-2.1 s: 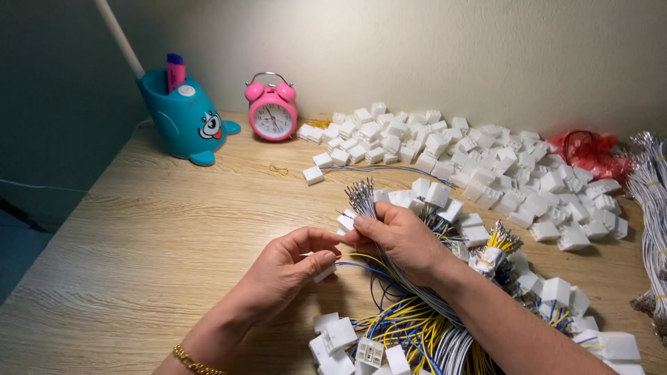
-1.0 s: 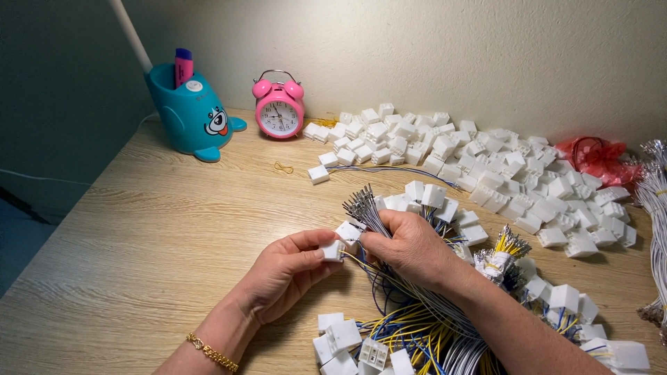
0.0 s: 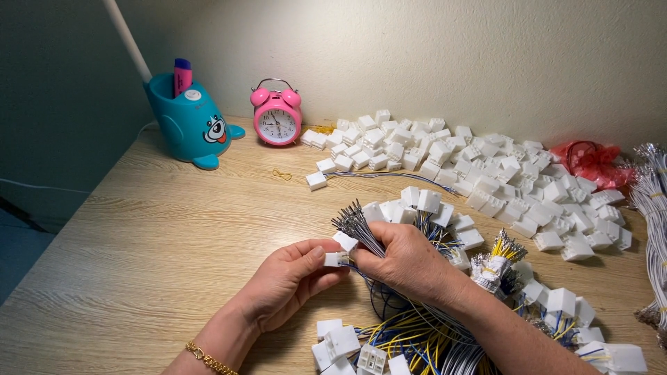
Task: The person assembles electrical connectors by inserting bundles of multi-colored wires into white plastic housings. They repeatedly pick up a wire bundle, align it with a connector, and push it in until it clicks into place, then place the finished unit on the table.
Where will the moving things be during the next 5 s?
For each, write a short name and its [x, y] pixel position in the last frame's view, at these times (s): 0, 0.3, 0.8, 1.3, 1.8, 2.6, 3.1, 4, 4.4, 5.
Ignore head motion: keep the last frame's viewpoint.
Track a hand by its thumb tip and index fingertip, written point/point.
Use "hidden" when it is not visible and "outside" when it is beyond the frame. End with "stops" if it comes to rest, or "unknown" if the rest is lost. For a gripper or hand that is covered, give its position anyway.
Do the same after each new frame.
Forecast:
bundle of grey wires: [363, 233] [361, 233] [358, 236] [361, 234] [362, 231] [358, 237] [360, 233] [357, 237] [356, 238] [352, 246]
left hand: [325, 253]/[338, 248] [329, 247]/[339, 250] [329, 246]/[337, 251] [337, 260]/[347, 246] [335, 258]/[348, 247] [336, 261]/[347, 256] [336, 257]/[348, 250] [333, 244]/[343, 243] [340, 247]/[343, 252] [327, 238]/[343, 237]
right hand: [355, 253]/[372, 260] [356, 251]/[368, 261] [349, 253]/[362, 265] [353, 252]/[362, 265] [358, 250]/[369, 259] [350, 255]/[366, 267] [354, 251]/[366, 261] [348, 260]/[350, 264] [350, 258]/[354, 267] [344, 270]/[352, 279]

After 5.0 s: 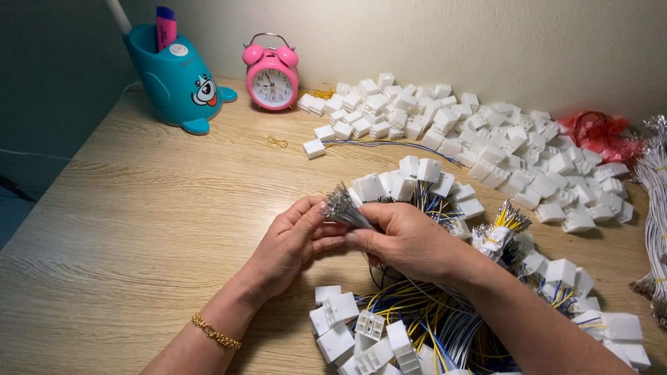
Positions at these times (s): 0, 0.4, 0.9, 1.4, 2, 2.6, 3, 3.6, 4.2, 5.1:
bundle of grey wires: [351, 214] [363, 199] [366, 199] [365, 198] [365, 201] [368, 194] [373, 195] [376, 205] [377, 208] [368, 218]
white plastic connector housing: [327, 293] [327, 293] [330, 291] [332, 289] [333, 269] [338, 250] [342, 244] [341, 245] [342, 242] [346, 247]
left hand: [325, 205]/[342, 205] [332, 237]/[330, 219] [344, 291]/[351, 282] [335, 286]/[350, 285] [332, 269]/[352, 262] [335, 244]/[345, 241] [336, 242]/[343, 233] [340, 247]/[341, 240] [339, 246]/[340, 240] [346, 246]/[351, 236]
right hand: [343, 238]/[351, 248] [354, 214]/[357, 232] [357, 211]/[353, 228] [356, 214]/[352, 229] [356, 214]/[351, 232] [360, 210]/[360, 230] [373, 223]/[373, 234] [385, 230]/[407, 239] [386, 237]/[406, 244] [371, 239]/[393, 249]

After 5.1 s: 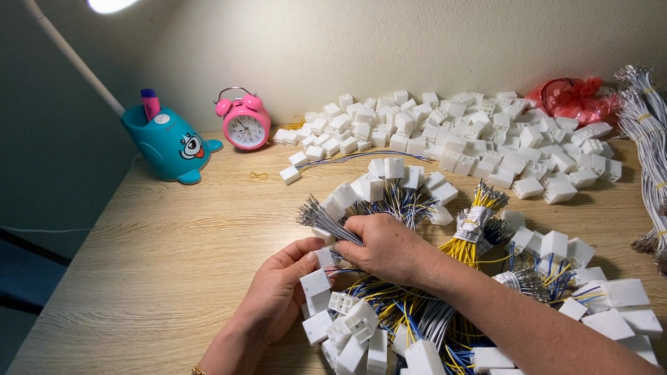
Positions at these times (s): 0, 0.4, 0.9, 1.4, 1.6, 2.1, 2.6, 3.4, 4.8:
right hand: [336, 244]/[359, 250] [346, 247]/[354, 253] [347, 245]/[354, 251] [348, 244]/[356, 250] [345, 244]/[357, 252] [344, 243]/[360, 249] [349, 243]/[362, 248] [350, 245]/[362, 248] [353, 239]/[365, 244]

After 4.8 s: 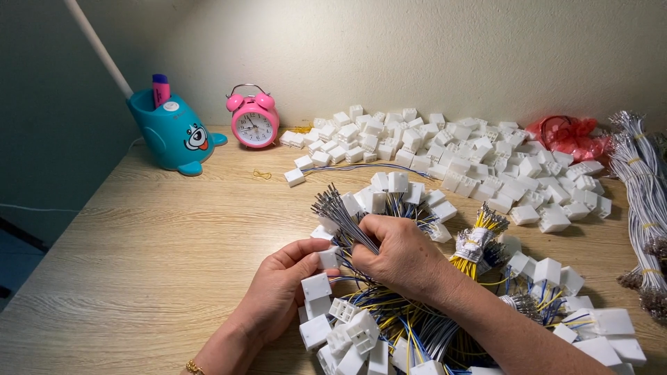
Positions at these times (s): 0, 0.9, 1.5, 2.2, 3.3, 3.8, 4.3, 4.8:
bundle of grey wires: [345, 221] [337, 234] [337, 231] [355, 211] [354, 213] [346, 224] stops
right hand: [360, 248]/[372, 253] [348, 258]/[359, 262] [343, 253]/[347, 258] [364, 240]/[390, 248] [361, 241]/[383, 253] [353, 249]/[378, 258] [353, 246]/[377, 257] [352, 253]/[375, 262]

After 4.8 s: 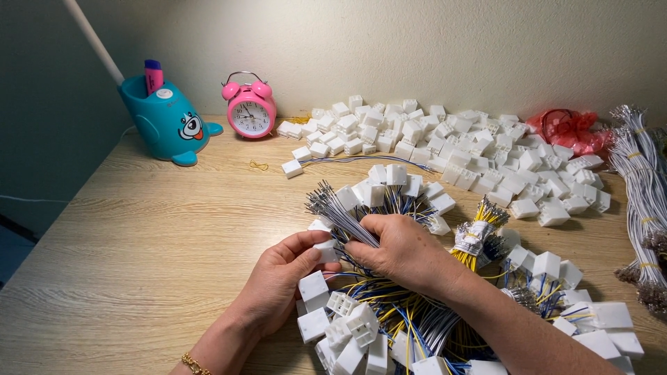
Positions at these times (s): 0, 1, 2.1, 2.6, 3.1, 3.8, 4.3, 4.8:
bundle of grey wires: [342, 217] [345, 213] [341, 218] [342, 218] [342, 197] [348, 183] stops
white plastic connector housing: [326, 251] [326, 251] [327, 252] [327, 249] [328, 230] [331, 212] stops
left hand: [320, 252]/[328, 238] [321, 252]/[327, 239] [320, 251]/[328, 238] [323, 248]/[328, 234] [323, 230]/[331, 216] [324, 212]/[333, 199] stops
right hand: [350, 246]/[373, 254] [349, 242]/[373, 252] [354, 243]/[377, 248] [351, 237]/[370, 241] [347, 221]/[361, 229] [347, 206]/[361, 214] [347, 204]/[361, 213] [351, 201]/[365, 212]

